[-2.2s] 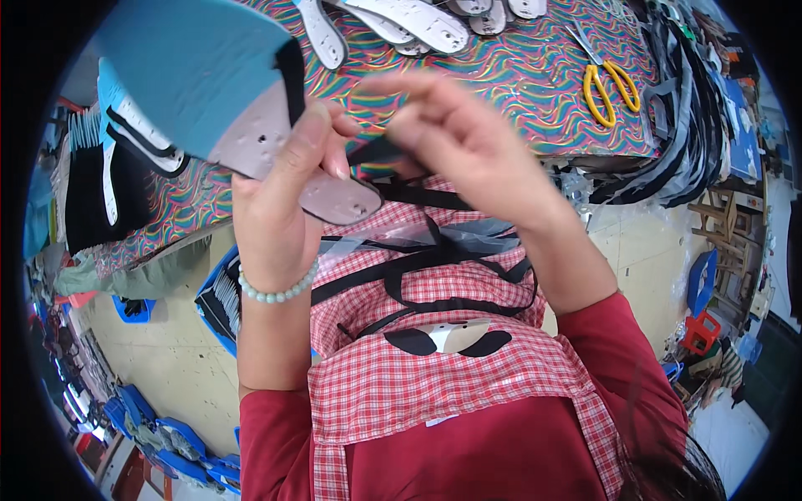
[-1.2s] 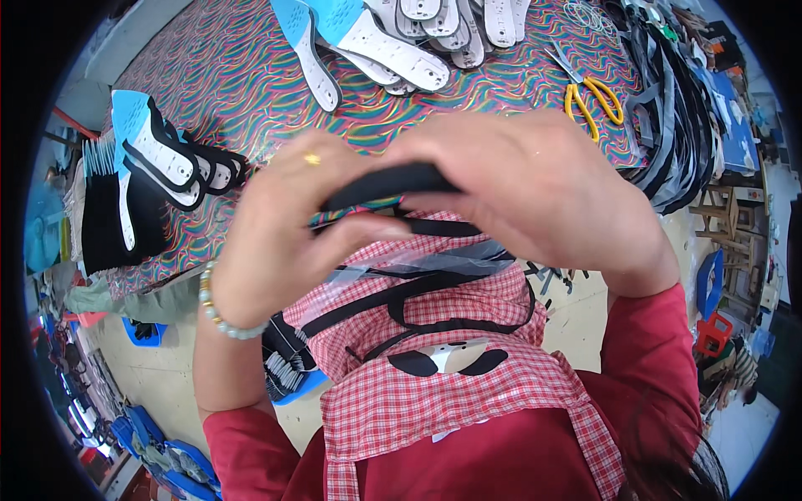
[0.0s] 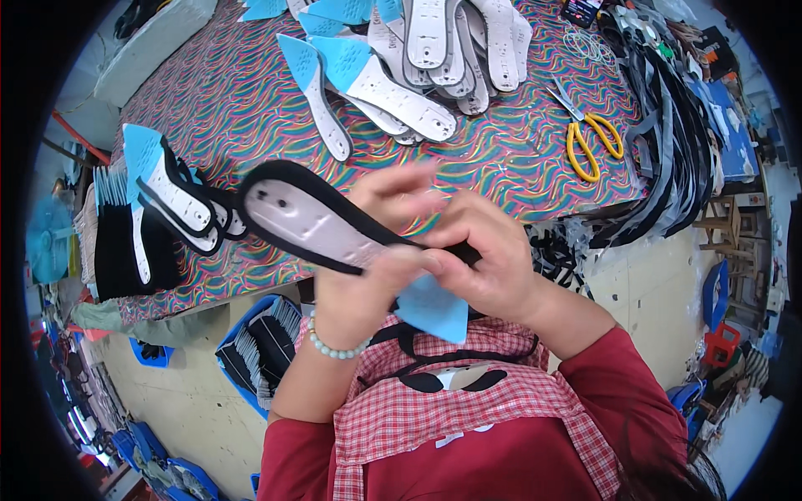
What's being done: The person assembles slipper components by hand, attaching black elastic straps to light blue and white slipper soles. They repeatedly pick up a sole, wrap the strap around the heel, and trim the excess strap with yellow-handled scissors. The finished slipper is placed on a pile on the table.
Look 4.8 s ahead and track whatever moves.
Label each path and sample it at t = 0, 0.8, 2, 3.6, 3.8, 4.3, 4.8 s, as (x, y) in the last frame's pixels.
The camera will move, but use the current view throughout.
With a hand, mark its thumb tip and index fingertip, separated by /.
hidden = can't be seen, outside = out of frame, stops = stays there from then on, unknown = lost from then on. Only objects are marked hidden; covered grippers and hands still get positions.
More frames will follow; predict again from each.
blue and white slipper sole: (357, 248) (327, 287) (345, 232) (372, 240) (386, 266) (338, 359) (169, 161)
yellow-handled scissors: (584, 128) (584, 128) (584, 154) (573, 149) stops
black elastic strap: (461, 253) (403, 253) (408, 204) hidden (422, 218) (401, 258) (411, 244)
left hand: (374, 231)/(405, 209) (379, 245)/(382, 230) (350, 192)/(362, 183) (416, 265)/(410, 238) (320, 244)/(370, 180) (354, 438)/(382, 387) (209, 207)/(203, 149)
right hand: (422, 257)/(426, 242) (420, 265)/(413, 248) (582, 175)/(594, 143) (392, 225)/(382, 215) (396, 275)/(390, 252) (431, 274)/(417, 260) (415, 211)/(422, 202)

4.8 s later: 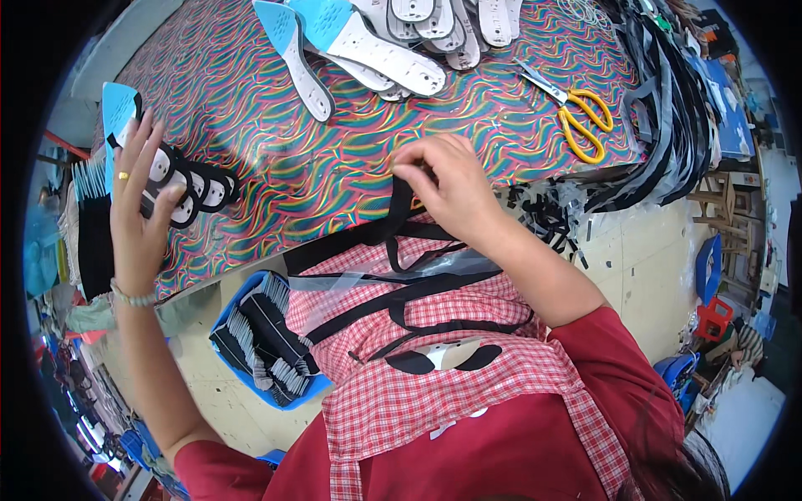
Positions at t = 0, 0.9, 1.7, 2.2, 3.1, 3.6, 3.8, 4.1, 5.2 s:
blue and white slipper sole: (296, 63) (296, 63) (278, 51) (346, 152) (326, 229) (309, 212) (317, 224) (225, 268) (352, 139)
black elastic strap: (399, 207) (585, 163) (393, 172) (401, 227) (398, 223) (390, 216) (395, 232) (350, 227) (438, 194)
left hand: (179, 187)/(170, 126) (433, 262)/(438, 247) (277, 95)/(272, 73) (340, 217)/(308, 162) (324, 209)/(329, 191) (330, 211)/(327, 189) (340, 217)/(336, 189) (282, 241)/(328, 160) (365, 144)/(340, 116)

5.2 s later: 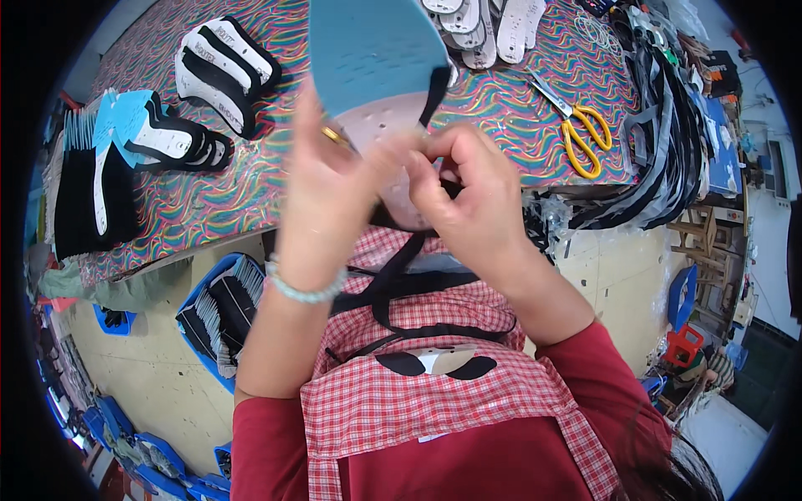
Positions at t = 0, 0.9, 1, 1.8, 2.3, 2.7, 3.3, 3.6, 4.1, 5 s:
blue and white slipper sole: (382, 106) (180, 152) (172, 148) (240, 188) (375, 199) (320, 222) (335, 227) (322, 233) (281, 208) (334, 203)
yellow-handled scissors: (574, 121) (574, 121) (574, 121) (574, 121) (574, 121) (574, 121) (574, 121) (574, 121) (574, 121) (466, 194)
black elastic strap: (445, 185) (372, 213) (370, 228) (396, 222) (433, 174) (394, 184) (407, 231) (388, 223) (385, 213) (386, 139)
left hand: (386, 119)/(360, 89) (206, 127)/(251, 131) (211, 124)/(254, 130) (210, 148)/(243, 147) (359, 225)/(355, 188) (341, 205)/(357, 168) (262, 176)/(340, 162) (329, 202)/(367, 179) (341, 216)/(344, 195) (348, 168)/(355, 163)
right hand: (400, 181)/(419, 165) (418, 255)/(409, 203) (429, 256)/(416, 206) (370, 254)/(381, 200) (422, 223)/(425, 180) (412, 178)/(406, 160) (379, 238)/(387, 218) (392, 217)/(382, 223) (397, 251)/(392, 216) (461, 203)/(447, 161)

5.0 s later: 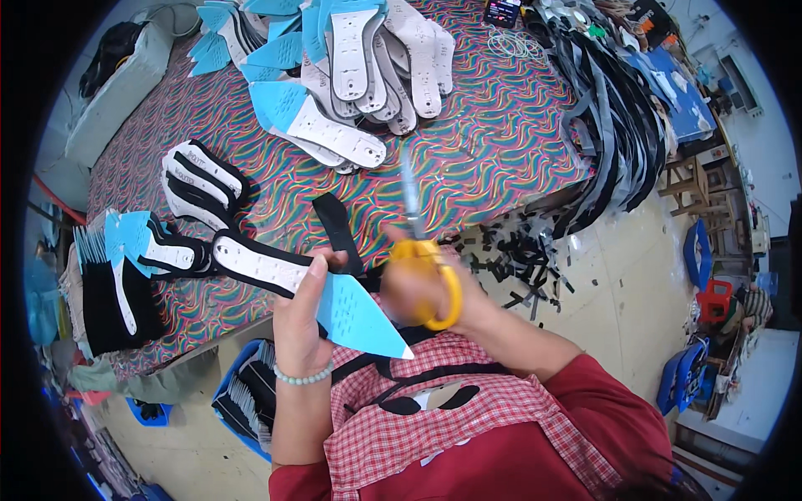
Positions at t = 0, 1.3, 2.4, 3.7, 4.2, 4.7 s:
blue and white slipper sole: (311, 288) (288, 285) (358, 293) (250, 117) (212, 150) (270, 177)
yellow-handled scissors: (420, 250) (519, 136) stops
stack of black-edged slipper soles: (163, 250) (163, 250) (163, 250) (163, 250) (153, 238) (184, 229)
stack of black-edged slipper soles: (204, 183) (204, 183) (204, 183) (204, 183) (202, 195) (245, 205)
left hand: (313, 260)/(319, 253) (320, 268)/(342, 268) (258, 235)/(358, 189) (175, 280)/(174, 278) (182, 246)/(166, 249) (212, 250)/(198, 233)
right hand: (411, 261)/(399, 226) (420, 236)/(413, 237) (351, 279)/(362, 320) (265, 163)/(262, 137) (212, 184)/(216, 185) (248, 210)/(256, 201)

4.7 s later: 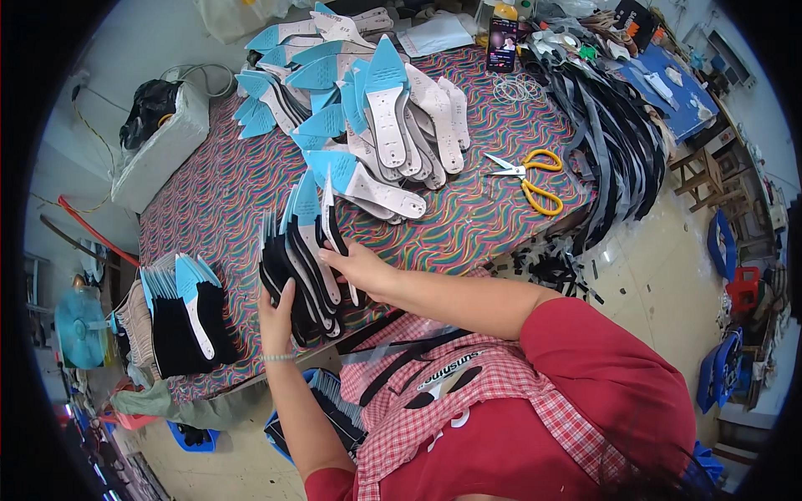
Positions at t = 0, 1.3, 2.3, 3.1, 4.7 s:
stack of black-edged slipper soles: (294, 269) (322, 279) (307, 286) (282, 282) (189, 305)
left hand: (288, 286)/(272, 273) (306, 288)/(314, 276) (301, 304)/(282, 283) (307, 320)/(251, 286) (164, 305)/(177, 311)
right hand: (319, 254)/(322, 247) (343, 282)/(345, 238) (327, 319)/(323, 273) (293, 276)/(300, 290) (427, 259)/(415, 237)

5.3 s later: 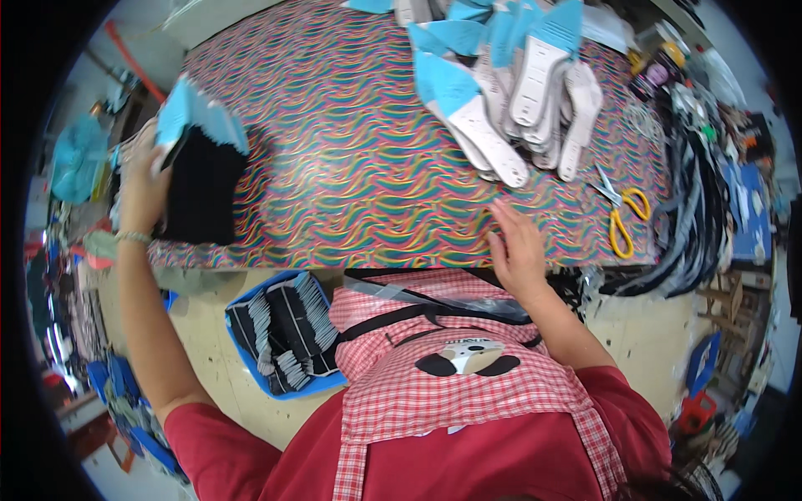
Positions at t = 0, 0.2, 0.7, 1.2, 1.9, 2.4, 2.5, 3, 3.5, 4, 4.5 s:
black elastic strap: (388, 317) (388, 317) (388, 317) (388, 317) (388, 317) (388, 317) (388, 317) (349, 333) (323, 343) (436, 373) (299, 373)
pile of blue and white slipper soles: (514, 94) (514, 94) (514, 94) (514, 94) (473, 126) (490, 177) stops
left hand: (161, 167)/(154, 147) (151, 180)/(153, 170) (151, 180)/(145, 172) (358, 243)/(354, 202) (457, 194)/(429, 146) (360, 254)/(358, 237) (335, 298)/(336, 291) (312, 339)/(312, 328) (211, 370)/(192, 339) (114, 284)/(110, 275) (122, 287)/(138, 247)
right hand: (494, 235)/(497, 208) (491, 235)/(492, 207) (492, 236)/(492, 210) (569, 168)/(591, 145) (520, 107)/(514, 87) (563, 180)/(554, 170) (514, 279)/(509, 271) (355, 345)/(349, 327) (394, 362)/(403, 346) (654, 375)/(657, 373) (607, 323)/(608, 308)

